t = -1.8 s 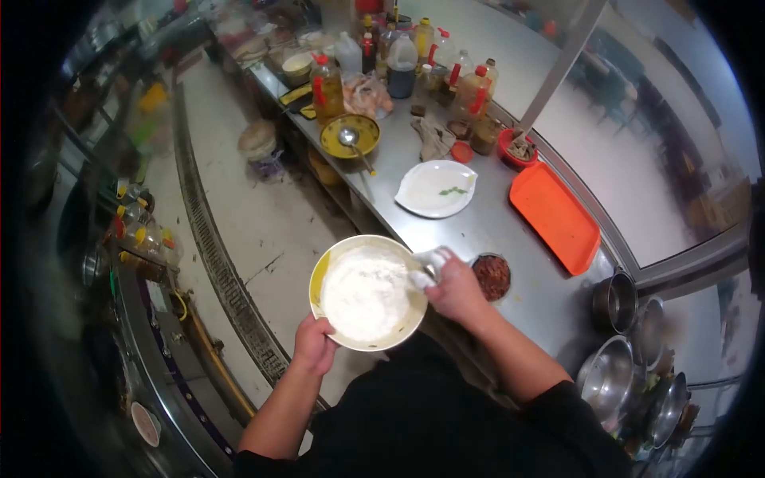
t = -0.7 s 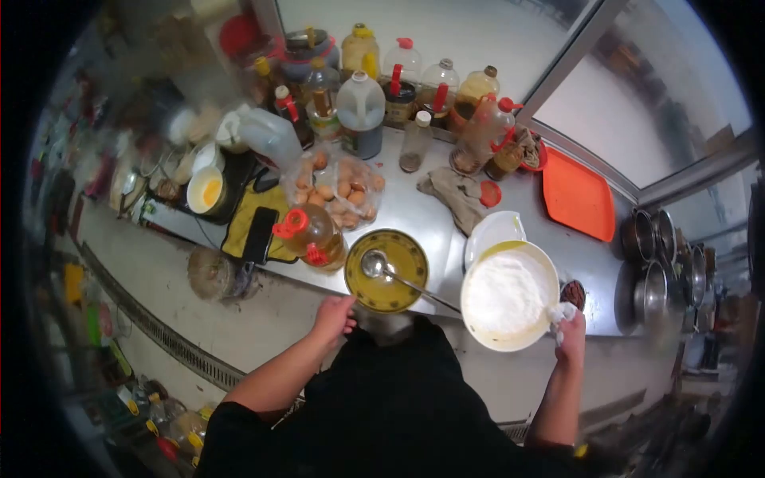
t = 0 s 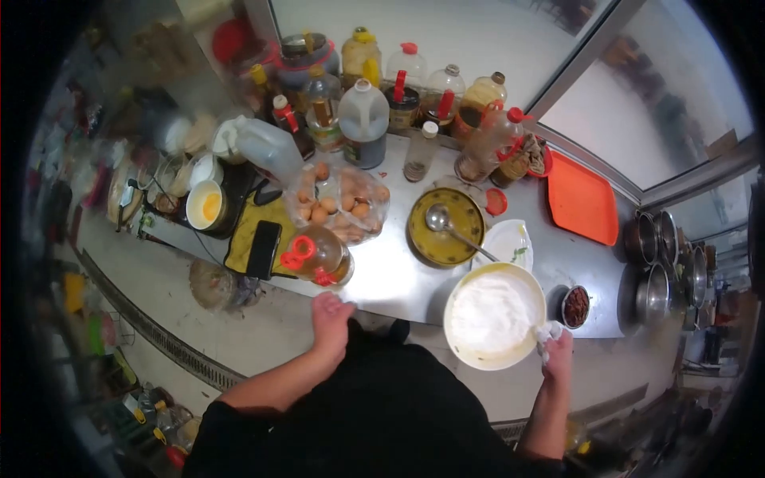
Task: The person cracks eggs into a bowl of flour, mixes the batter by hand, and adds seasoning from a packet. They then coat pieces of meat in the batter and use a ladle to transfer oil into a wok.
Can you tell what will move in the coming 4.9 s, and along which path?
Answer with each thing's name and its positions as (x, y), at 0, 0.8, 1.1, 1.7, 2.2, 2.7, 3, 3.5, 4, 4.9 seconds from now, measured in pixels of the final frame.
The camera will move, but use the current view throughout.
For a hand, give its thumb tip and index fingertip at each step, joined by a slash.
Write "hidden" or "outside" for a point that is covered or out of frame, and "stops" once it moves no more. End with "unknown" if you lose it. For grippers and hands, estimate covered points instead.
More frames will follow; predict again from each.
white and yellow bowl of flour: (495, 315) (497, 309) (517, 316) (521, 324) (505, 316) (425, 289) (386, 282) (381, 278) stops
oil bottle with red cap and handle: (318, 256) (336, 196) (386, 142) (407, 133) (421, 126) stops
left hand: (352, 304)/(346, 298) (344, 213)/(330, 200) (407, 145)/(390, 144) (424, 127)/(412, 131) (434, 124)/(422, 126) (348, 200)/(338, 180) (358, 233)/(365, 212) (297, 218)/(295, 208) (312, 217)/(313, 201) (319, 201)/(321, 185)
right hand: (542, 333)/(542, 329) (541, 319)/(540, 319) (554, 339)/(554, 338) (550, 365)/(549, 370) (536, 359)/(535, 362) (471, 311)/(472, 312) (432, 296)/(434, 296) (428, 295)/(428, 292) (450, 296)/(447, 294) (465, 304)/(463, 296)

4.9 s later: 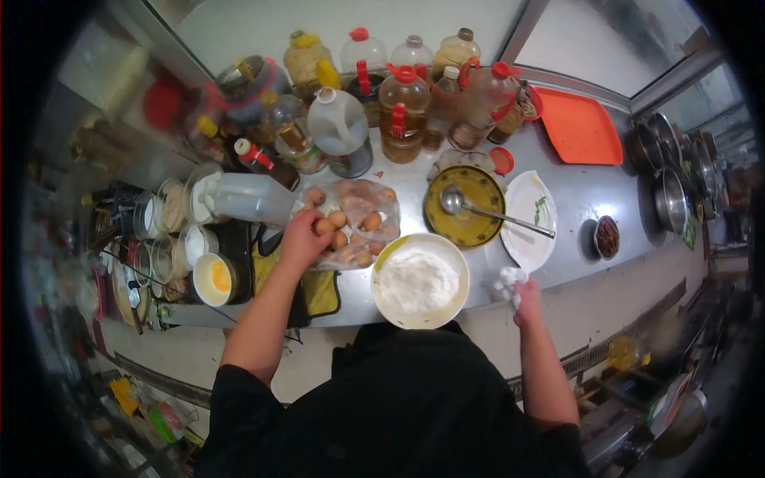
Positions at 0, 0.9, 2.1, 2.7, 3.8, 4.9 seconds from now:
white and yellow bowl of flour: (420, 281) (420, 281) (420, 281) (420, 281) (417, 286) (327, 408)
brown egg: (324, 226) (418, 276) (423, 281) (428, 280) hidden hidden
left hand: (328, 234)/(323, 216) (419, 291)/(413, 269) (411, 293)/(417, 276) (427, 299)/(422, 273) (313, 354)/(315, 348) (335, 442)/(327, 424)
right hand: (511, 282)/(506, 273) (426, 293)/(428, 266) (448, 290)/(435, 264) (446, 289)/(441, 268) (440, 290)/(437, 274) (361, 384)/(349, 377)

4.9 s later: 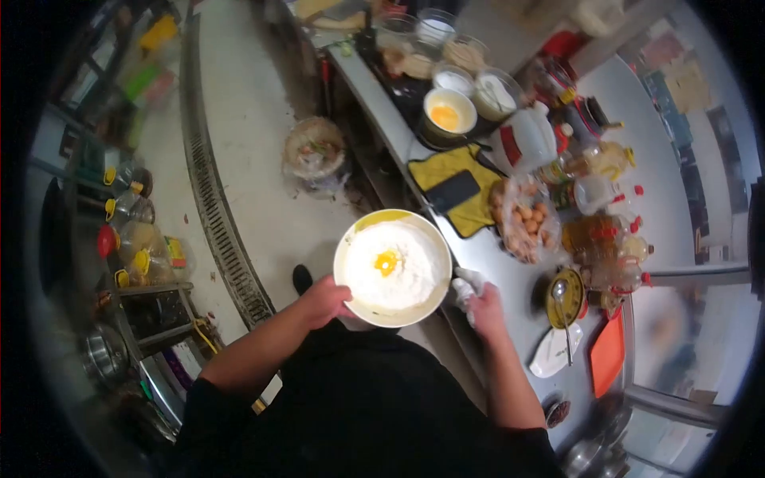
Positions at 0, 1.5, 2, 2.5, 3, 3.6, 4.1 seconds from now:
white and yellow bowl of flour: (392, 268) (200, 69) (198, 74) (203, 74) (208, 74) (214, 76) (217, 80)
left hand: (354, 295)/(369, 275) (173, 87)/(193, 81) (176, 84)/(196, 83) unknown
right hand: (463, 291)/(459, 276) (202, 62)/(205, 55) (197, 75)/(209, 71) (199, 67)/(210, 63) (206, 97)/(219, 87) (211, 92)/(220, 90) (214, 84)/(225, 82)

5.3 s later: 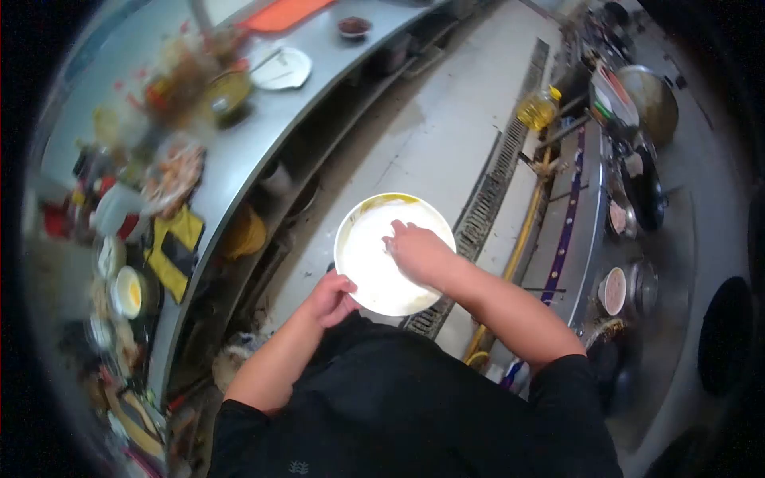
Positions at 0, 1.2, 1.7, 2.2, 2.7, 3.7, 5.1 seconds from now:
white and yellow bowl of flour: (394, 255) (517, 23) (543, 3) outside outside outside outside
left hand: (354, 286)/(372, 264) (503, 13)/(506, 22) outside/(536, 3) outside outside outside outside
right hand: (396, 248)/(393, 245) (524, 28)/(521, 30) (547, 10)/(546, 10) outside outside outside outside

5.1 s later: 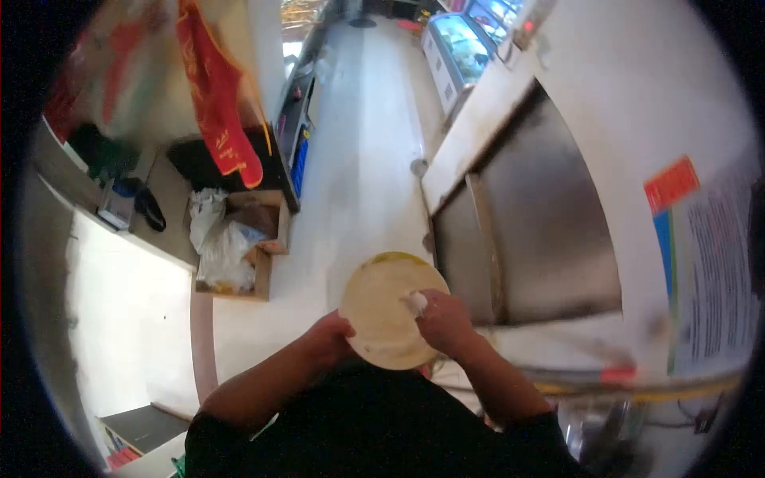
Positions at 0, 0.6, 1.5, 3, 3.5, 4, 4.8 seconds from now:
white and yellow bowl of flour: (394, 311) (395, 88) (343, 103) (317, 102) (299, 111) stops
purple plastic basket of utensils: hidden (276, 125) (276, 125) (274, 120) (288, 111) stops
left hand: (356, 329)/(380, 306) (369, 83)/(380, 86) (333, 101)/(333, 105) (285, 124)/(281, 127) (266, 117)/(263, 123) (247, 121)/(243, 121) (303, 103)/(299, 102)
right hand: (420, 312)/(415, 297) (408, 83)/(405, 80) (353, 80)/(352, 82) (325, 87)/(324, 90) (312, 95)/(310, 98) (315, 97)/(314, 101) (325, 95)/(322, 94)

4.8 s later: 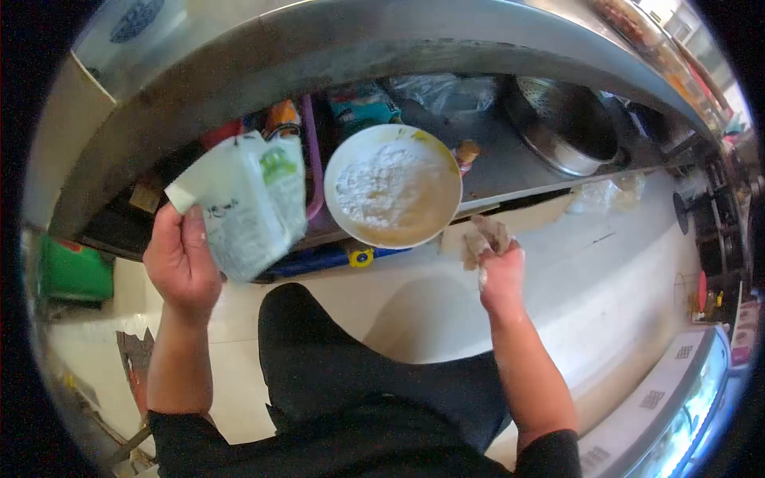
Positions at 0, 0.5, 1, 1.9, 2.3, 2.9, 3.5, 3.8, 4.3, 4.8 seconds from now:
white and green seasoning packet: (243, 203) (290, 258) (427, 259) (526, 206) (499, 188) (481, 193) (477, 193) (488, 187) (494, 188) (525, 185)
small brown bottle with red label: (465, 155) (481, 152) (501, 149) stops
left hand: (195, 213)/(197, 194) (248, 277)/(254, 253) (386, 282)/(389, 248) (486, 310)/(487, 304) (410, 305)/(405, 301) (412, 301)/(405, 298) (413, 300)/(407, 296) (413, 299)/(406, 296) (415, 301)/(408, 295) (367, 226)/(376, 217)
right hand: (481, 242)/(486, 228) (472, 168)/(479, 156) (484, 260)/(507, 226) (501, 255)/(517, 233) (503, 244)/(522, 213) (487, 253)/(508, 213) (489, 253)/(506, 213) (492, 248)/(510, 214) (492, 240)/(502, 219) (536, 209)/(512, 205)

